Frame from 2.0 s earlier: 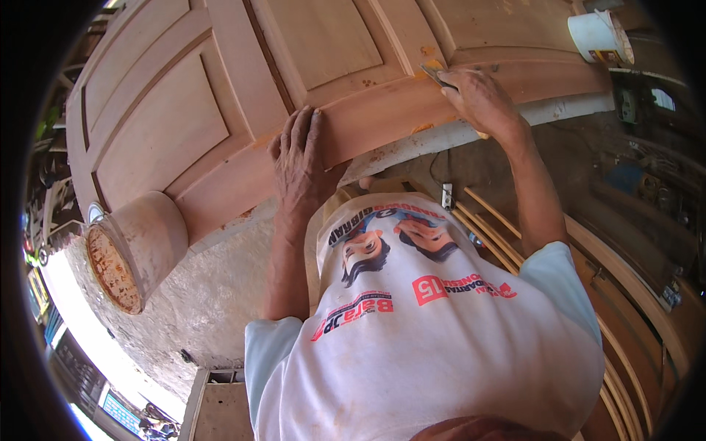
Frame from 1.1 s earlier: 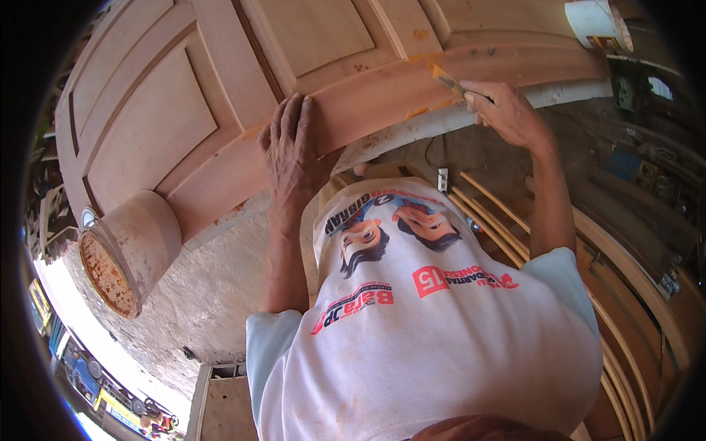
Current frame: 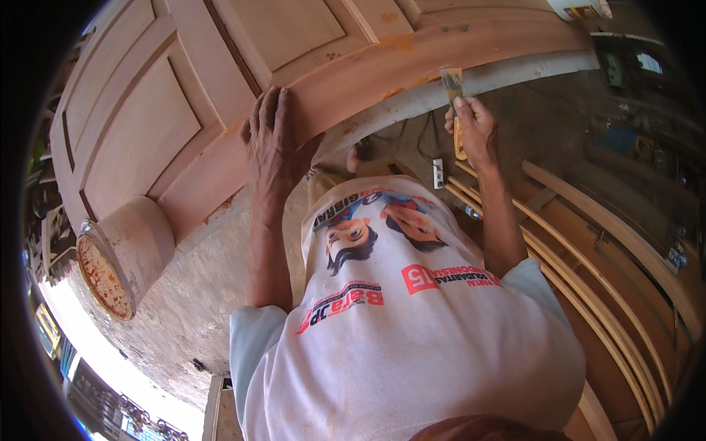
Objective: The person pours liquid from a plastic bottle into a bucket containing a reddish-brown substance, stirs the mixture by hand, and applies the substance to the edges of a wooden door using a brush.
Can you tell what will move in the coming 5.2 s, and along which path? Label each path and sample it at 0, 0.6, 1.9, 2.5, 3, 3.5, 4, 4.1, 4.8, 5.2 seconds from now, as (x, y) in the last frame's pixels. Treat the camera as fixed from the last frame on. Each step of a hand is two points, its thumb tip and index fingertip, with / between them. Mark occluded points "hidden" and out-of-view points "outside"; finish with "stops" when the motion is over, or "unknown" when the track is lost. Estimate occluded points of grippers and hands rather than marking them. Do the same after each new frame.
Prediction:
putty knife with yellow handle: (456, 97) (447, 92) (418, 58) (411, 112) (413, 100) (431, 56) (379, 38) (389, 34) (391, 47) (371, 49)
large white bucket of reddish-brown filler: (124, 255) (124, 255) (124, 255) (124, 255) (124, 255) (124, 255) (124, 255) (124, 255) (112, 238) (118, 217)
right hand: (458, 100)/(448, 109) (450, 102)/(448, 108) (437, 63)/(425, 50) (422, 129)/(419, 115) (425, 111)/(412, 104) (450, 64)/(435, 61) (389, 43)/(377, 37) (400, 42)/(390, 35) (403, 45)/(395, 40) (401, 39)/(380, 40)

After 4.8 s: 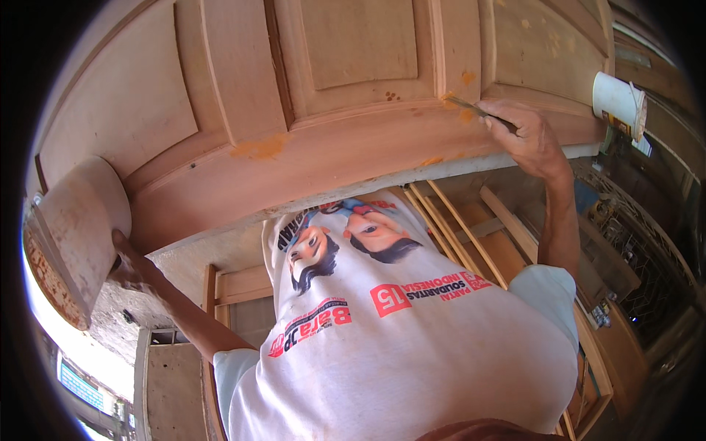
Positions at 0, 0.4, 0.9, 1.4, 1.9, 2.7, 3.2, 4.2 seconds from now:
putty knife with yellow handle: (477, 110) (458, 101) (450, 89) (451, 99) (459, 102) (457, 143) (440, 96) (458, 110)
large white bucket of reddish-brown filler: (75, 234) (82, 198) (96, 191) (94, 190) (83, 219) (165, 93) stops
left hand: (118, 223)/(102, 256) (105, 185)/(86, 222) (102, 180)/(93, 211) (101, 182)/(87, 208) (103, 183)/(88, 203) (117, 138)/(84, 157) (148, 157)/(116, 165) (205, 150)/(174, 142)
right hand: (491, 119)/(482, 104) (493, 113)/(473, 100) (491, 85)/(469, 80) (483, 92)/(465, 82) (494, 101)/(472, 91) (470, 161)/(462, 141) (463, 112)/(445, 91) (492, 146)/(472, 117)

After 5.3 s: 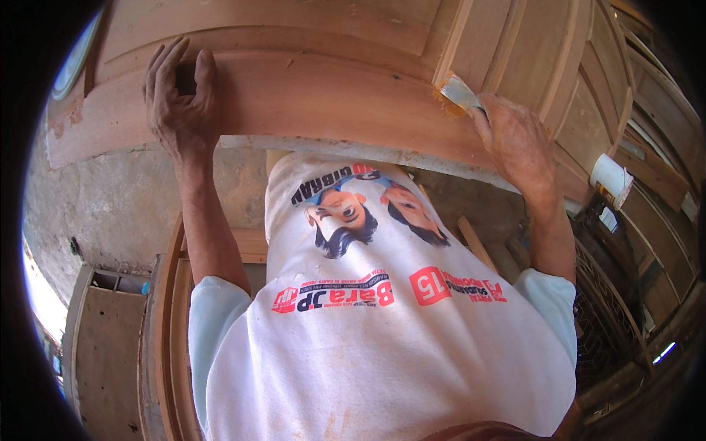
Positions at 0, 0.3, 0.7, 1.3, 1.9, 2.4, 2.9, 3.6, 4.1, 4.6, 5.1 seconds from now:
putty knife with yellow handle: (466, 98) (472, 104) (483, 116) (488, 123) (475, 121) (500, 117) (481, 91) (452, 83) (449, 98) (427, 80) (492, 130)
left hand: (205, 52)/(187, 40) (226, 52)/(209, 36) (243, 56)/(227, 36) (255, 59)/(240, 35) (275, 63)/(263, 38) (277, 61)/(266, 37) (222, 55)/(207, 38) (220, 55)/(204, 39) (226, 52)/(212, 36) (196, 54)/(186, 43) (144, 84)/(137, 72)
right hand: (476, 111)/(484, 109) (489, 125)/(488, 109) (498, 139)/(494, 119) (498, 142)/(504, 145) (485, 146)/(487, 128) (509, 138)/(507, 115) (515, 116)/(488, 87) (492, 94)/(482, 84) (489, 124)/(467, 97) (475, 77)/(442, 70) (514, 153)/(508, 132)

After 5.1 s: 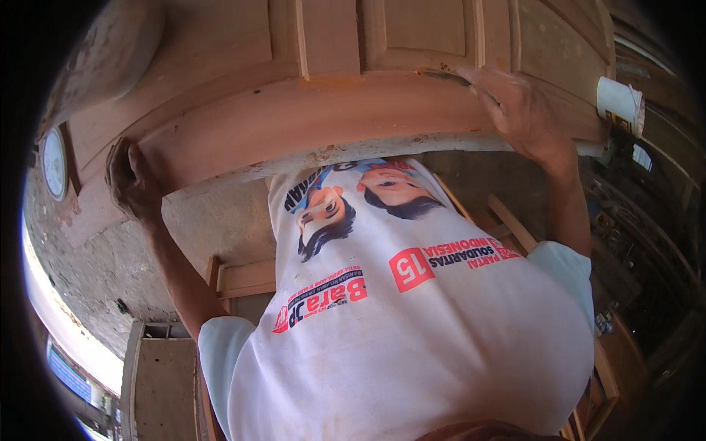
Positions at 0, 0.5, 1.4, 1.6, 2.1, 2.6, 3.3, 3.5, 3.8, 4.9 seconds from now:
putty knife with yellow handle: (450, 76) (488, 151) (401, 97) (411, 98) (412, 103) (444, 77) (450, 88) (439, 85) (430, 83) (423, 99)
left hand: (132, 147)/(123, 140) (133, 141)/(125, 134) (196, 128)/(182, 112) (210, 129)/(197, 109) (237, 132)/(220, 105) (241, 133)/(222, 104) (238, 129)/(220, 105) (234, 126)/(217, 103) (229, 124)/(213, 104) (247, 132)/(232, 106)
right hand: (482, 91)/(468, 72) (487, 166)/(486, 162) (418, 120)/(417, 102) (428, 122)/(426, 100) (441, 141)/(432, 119) (475, 100)/(481, 97) (469, 99)/(471, 104) (460, 91)/(468, 104) (454, 91)/(462, 95) (458, 124)/(459, 112)

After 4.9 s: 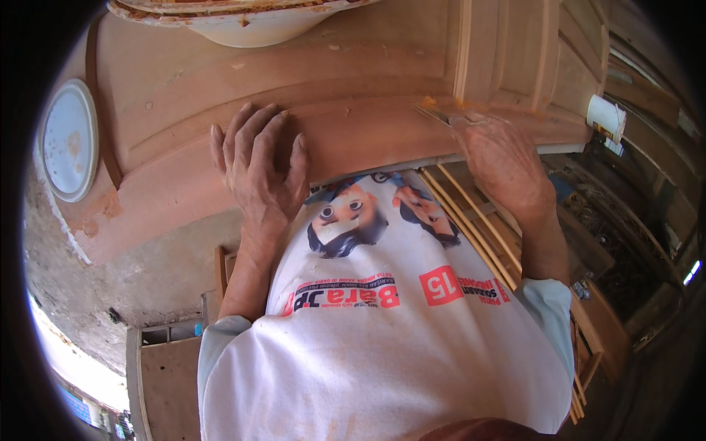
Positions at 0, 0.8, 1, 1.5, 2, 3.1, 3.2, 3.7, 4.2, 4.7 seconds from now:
putty knife with yellow handle: (437, 116) (452, 108) (455, 99) (453, 111) (446, 103) (453, 115) (449, 114) (449, 97) (442, 108) (381, 135)
left hand: (295, 137)/(285, 113) (306, 143)/(294, 119) (307, 145)/(296, 120) (307, 144)/(298, 121) (307, 145)/(297, 120) (307, 145)/(297, 123) (307, 145)/(298, 123) (305, 146)/(295, 123) (305, 143)/(293, 121) (248, 145)/(238, 128)
right hand: (464, 137)/(463, 127) (472, 122)/(477, 124) (478, 116)/(484, 114) (477, 132)/(483, 131) (475, 132)/(466, 112) (467, 126)/(472, 122) (467, 126)/(472, 123) (464, 109)/(462, 101) (455, 123)/(456, 115) (388, 154)/(375, 136)

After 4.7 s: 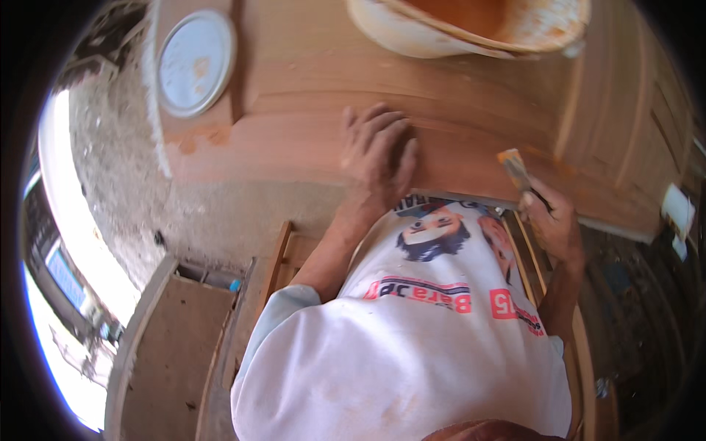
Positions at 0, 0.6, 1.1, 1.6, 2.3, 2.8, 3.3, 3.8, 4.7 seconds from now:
putty knife with yellow handle: (520, 176) (564, 208) (543, 201) (489, 194) (266, 134) (230, 134) (231, 140) (239, 136) (240, 136)
round white plastic lid: (195, 63) (195, 63) (195, 63) (195, 63) (170, 82) (185, 72) (191, 72) (194, 69) (179, 62)
left hand: (409, 141)/(407, 122) (287, 111)/(283, 100) (284, 112)/(279, 102) (280, 121)/(274, 106) (174, 109)/(156, 100) (174, 96)/(153, 88) (176, 95)/(155, 86) (181, 93)/(159, 84) (184, 95)/(161, 85)
right hand: (522, 195)/(513, 175) (561, 217)/(565, 203) (552, 217)/(549, 205) (495, 211)/(490, 192) (278, 148)/(270, 134) (240, 146)/(233, 131) (244, 148)/(235, 135) (246, 148)/(245, 133) (242, 140)/(254, 138)

